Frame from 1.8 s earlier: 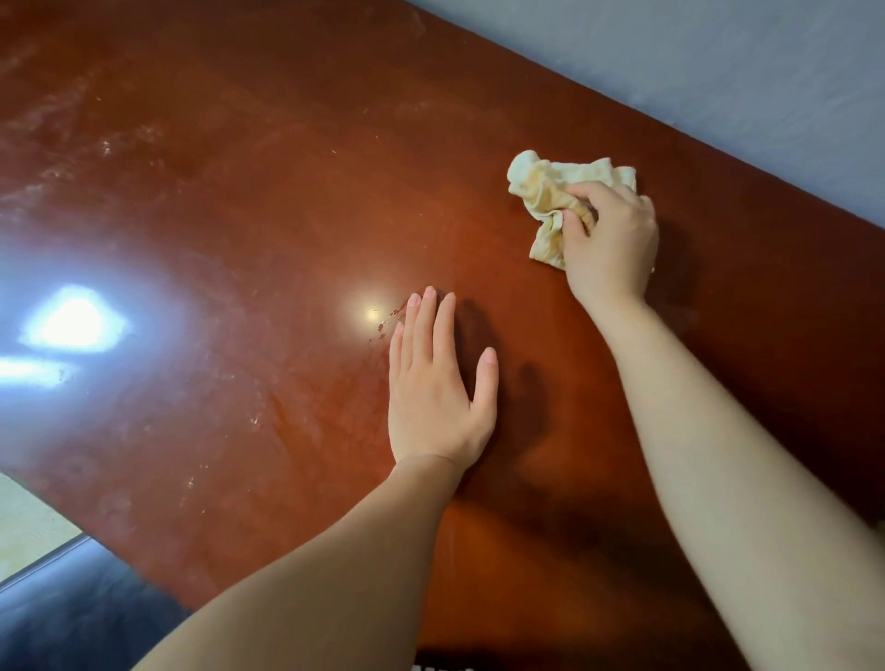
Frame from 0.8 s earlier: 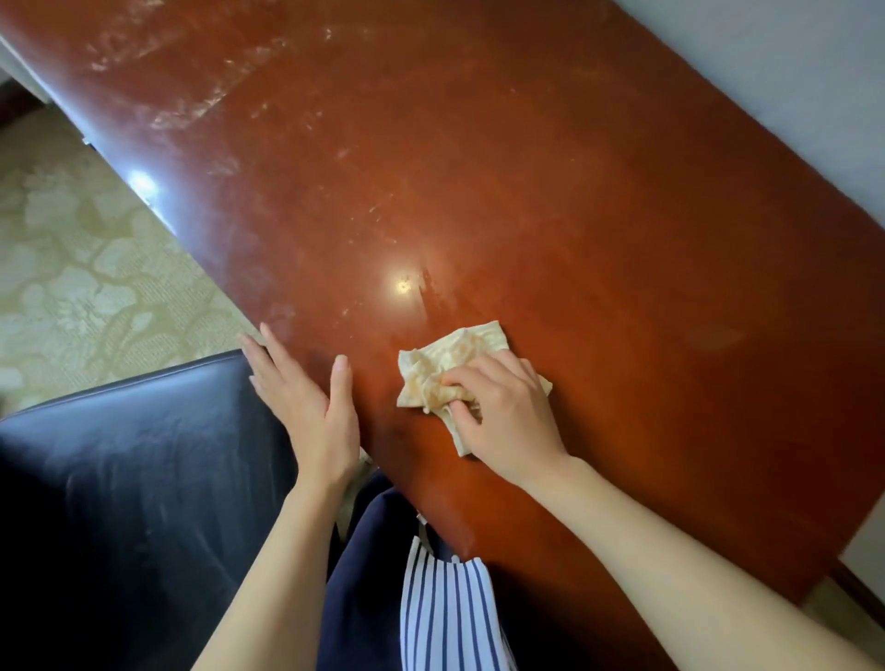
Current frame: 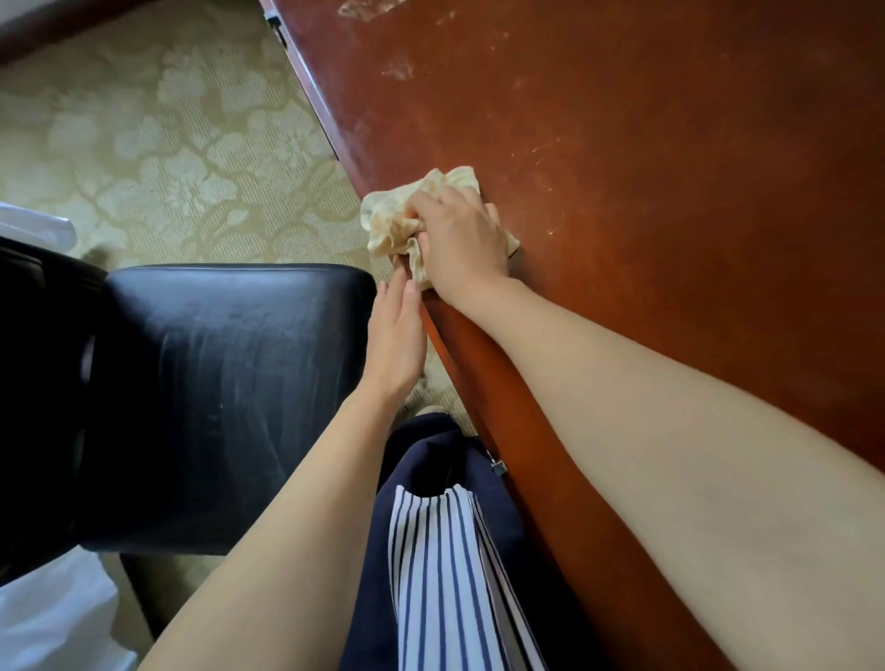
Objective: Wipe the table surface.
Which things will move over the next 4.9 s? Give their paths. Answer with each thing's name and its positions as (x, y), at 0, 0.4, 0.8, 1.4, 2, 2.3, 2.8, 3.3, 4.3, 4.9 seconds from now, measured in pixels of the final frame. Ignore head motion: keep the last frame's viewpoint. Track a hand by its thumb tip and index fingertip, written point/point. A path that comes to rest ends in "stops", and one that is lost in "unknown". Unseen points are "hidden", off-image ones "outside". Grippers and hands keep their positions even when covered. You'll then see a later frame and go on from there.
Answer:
crumpled pale yellow cloth: (419, 221) (498, 376) (529, 441) (542, 181) (540, 420) (516, 354) (523, 163) (483, 312) (631, 188) (600, 296)
left hand: (409, 280)/(427, 260) (405, 295)/(393, 254) (407, 296)/(393, 253) (409, 292)/(393, 248) (426, 293)/(391, 260) (426, 294)/(392, 258) (428, 293)/(394, 254) (426, 301)/(390, 257) (415, 225)/(383, 205) (553, 173)/(528, 132)
right hand: (428, 230)/(414, 221) (516, 406)/(497, 389) (545, 452)/(528, 447) (562, 182)/(547, 168) (560, 450)/(536, 438) (540, 369)/(519, 366) (551, 162)/(531, 152) (485, 334)/(473, 318) (648, 189)/(641, 179) (613, 312)/(598, 305)

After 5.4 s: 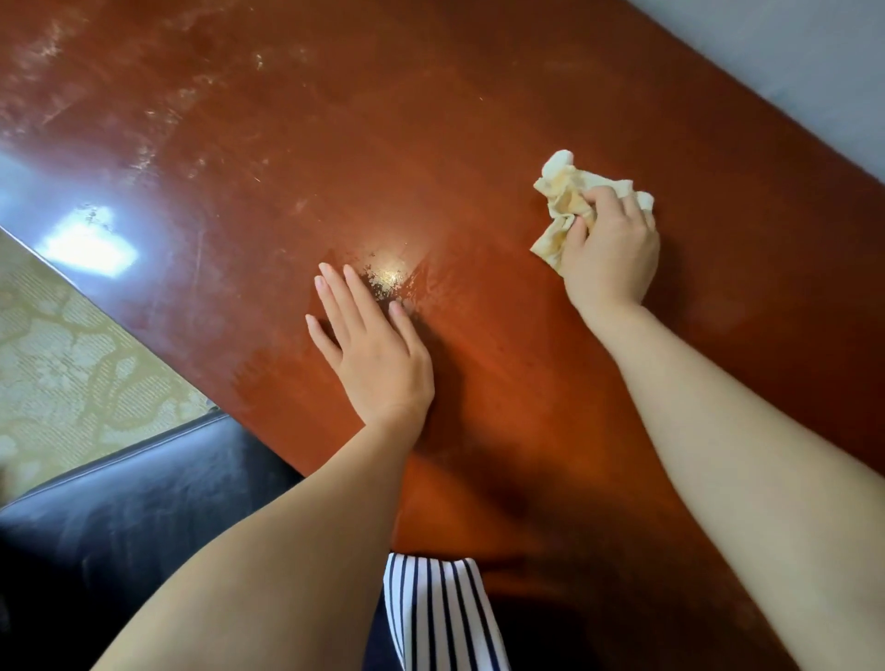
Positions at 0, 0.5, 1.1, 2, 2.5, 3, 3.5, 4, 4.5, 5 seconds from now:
crumpled pale yellow cloth: (577, 205) (417, 317) (368, 211) (552, 190) (499, 223) (441, 289) (547, 138) (438, 298) (581, 258) (644, 105)
left hand: (386, 303)/(339, 268) (379, 303)/(313, 280) (381, 301)/(321, 272) (390, 301)/(358, 266) (398, 295)/(358, 260) (395, 298)/(356, 262) (388, 298)/(356, 264) (390, 300)/(357, 264) (445, 302)/(389, 250) (532, 165)/(499, 111)
right hand: (579, 219)/(581, 203) (426, 338)/(425, 342) (381, 204)/(370, 205) (568, 183)/(560, 167) (505, 228)/(496, 207) (459, 294)/(443, 279) (559, 140)/(556, 125) (445, 330)/(429, 302) (595, 275)/(581, 249) (668, 101)/(663, 74)

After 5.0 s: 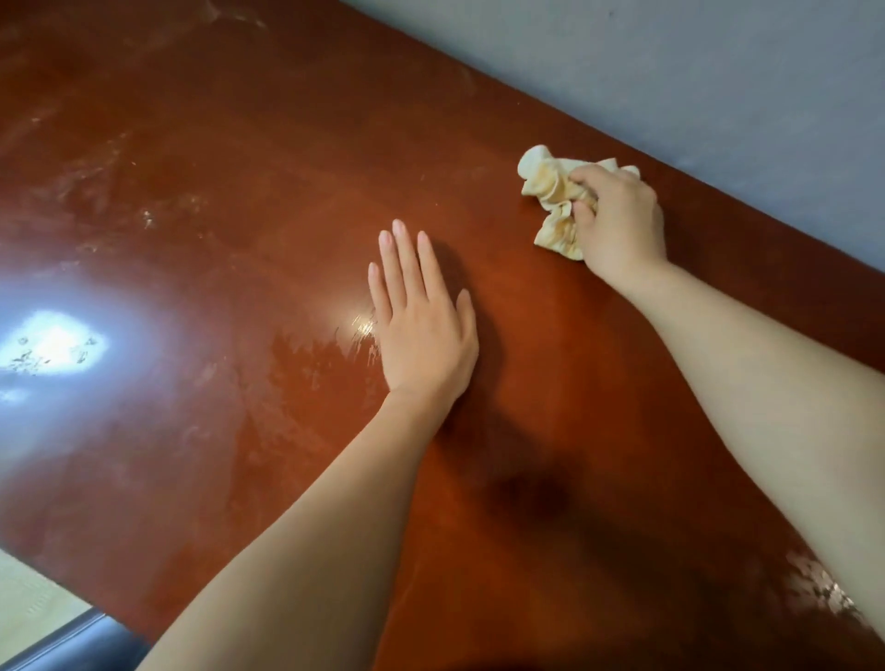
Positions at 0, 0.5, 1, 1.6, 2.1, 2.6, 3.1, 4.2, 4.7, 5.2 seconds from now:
crumpled pale yellow cloth: (563, 195) (530, 220) (514, 303) (673, 241) (668, 341) (750, 297) (591, 367) (530, 293) (502, 200) (491, 114)
right hand: (586, 191)/(576, 163) (552, 225)/(536, 199) (539, 307)/(528, 285) (678, 264)/(675, 242) (681, 348)/(675, 329) (751, 311)/(756, 297) (601, 372)/(597, 357) (528, 306)/(525, 290) (506, 206)/(502, 182) (494, 117)/(488, 96)

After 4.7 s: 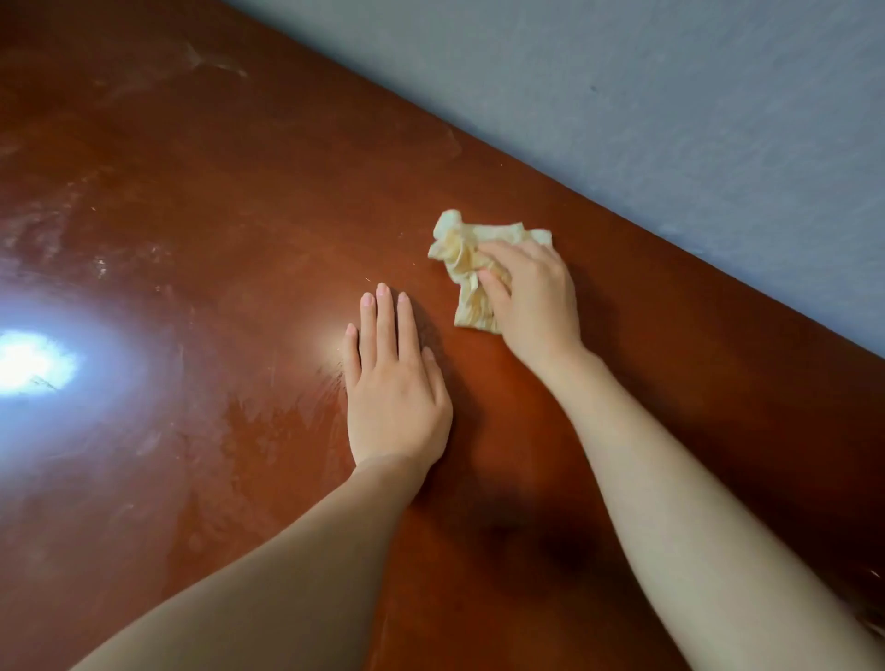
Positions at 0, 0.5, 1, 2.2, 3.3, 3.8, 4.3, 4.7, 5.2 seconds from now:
crumpled pale yellow cloth: (480, 263) (471, 174) (482, 347) (483, 345) (470, 295) (415, 370) (405, 289) (284, 507) (371, 303)
left hand: (422, 344)/(396, 289) (419, 344)/(394, 289) (419, 350)/(393, 291) (419, 343)/(393, 286) (421, 341)/(393, 285) (256, 452)/(267, 399) (154, 531)/(89, 478) (145, 522)/(102, 472) (143, 526)/(97, 477)
right hand: (483, 269)/(480, 244) (475, 178)/(469, 156) (492, 362)/(471, 338) (493, 351)/(485, 327) (474, 303)/(468, 281) (421, 373)/(413, 351) (413, 288)/(407, 267) (294, 524)/(282, 492) (379, 301)/(377, 282)

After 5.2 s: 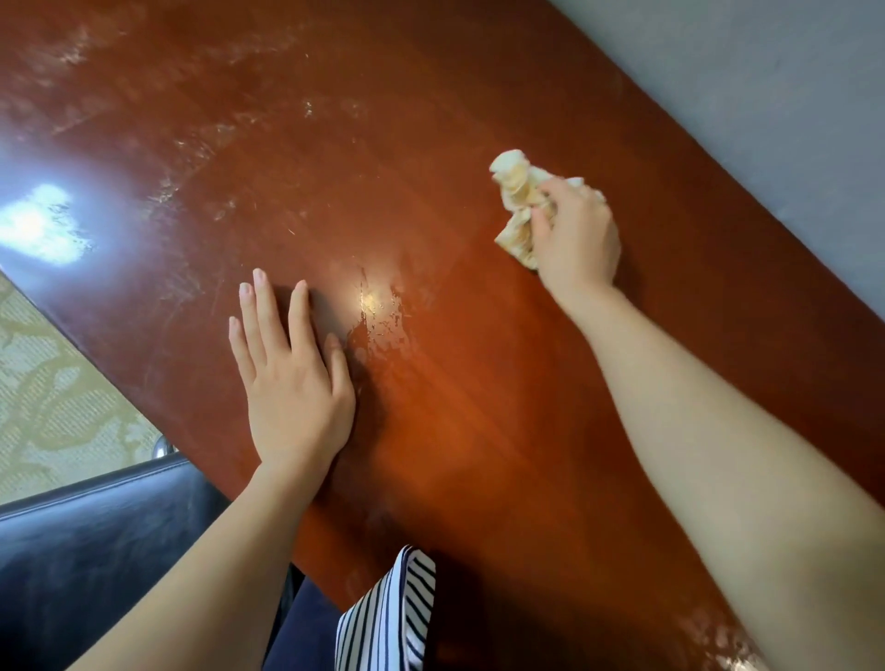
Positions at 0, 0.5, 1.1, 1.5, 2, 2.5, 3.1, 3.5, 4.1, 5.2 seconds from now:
crumpled pale yellow cloth: (530, 205) (523, 176) (366, 369) (338, 485) (191, 403) (335, 531) (322, 328) (315, 309) (280, 453) (289, 455)
left hand: (323, 331)/(294, 281) (328, 331)/(300, 280) (286, 353)/(256, 298) (190, 467)/(244, 432) (192, 457)/(222, 425) (201, 459)/(234, 431) (212, 461)/(171, 417) (210, 461)/(171, 413) (209, 466)/(172, 416) (214, 462)/(175, 420)
right hand: (542, 203)/(539, 188) (530, 179)/(528, 172) (369, 396)/(367, 381) (341, 491)/(343, 475) (196, 406)/(195, 395) (346, 545)/(334, 530) (330, 318)/(318, 297) (315, 320)/(309, 301) (288, 458)/(267, 448) (302, 461)/(277, 444)

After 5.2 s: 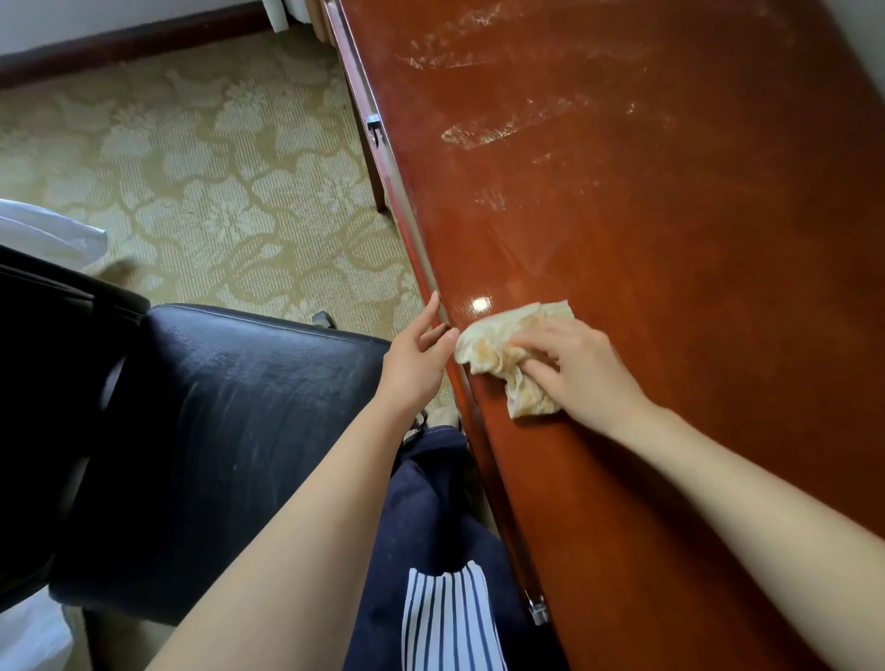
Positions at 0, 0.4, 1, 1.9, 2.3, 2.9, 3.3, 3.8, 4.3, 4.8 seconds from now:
crumpled pale yellow cloth: (514, 353) (497, 197) (498, 324) (419, 213) (555, 322) (571, 207) (577, 174) (564, 294) (719, 172) (612, 232)
left hand: (459, 331)/(437, 291) (458, 330)/(436, 288) (457, 335)/(437, 294) (455, 328)/(430, 282) (482, 289)/(460, 231) (514, 220)/(499, 179) stops
right hand: (523, 362)/(508, 341) (514, 188)/(503, 194) (504, 337)/(492, 316) (436, 209)/(426, 210) (563, 327)/(556, 313) (581, 198)/(576, 180) (583, 177)/(577, 161) (564, 308)/(560, 281) (738, 173)/(743, 156) (615, 242)/(616, 221)

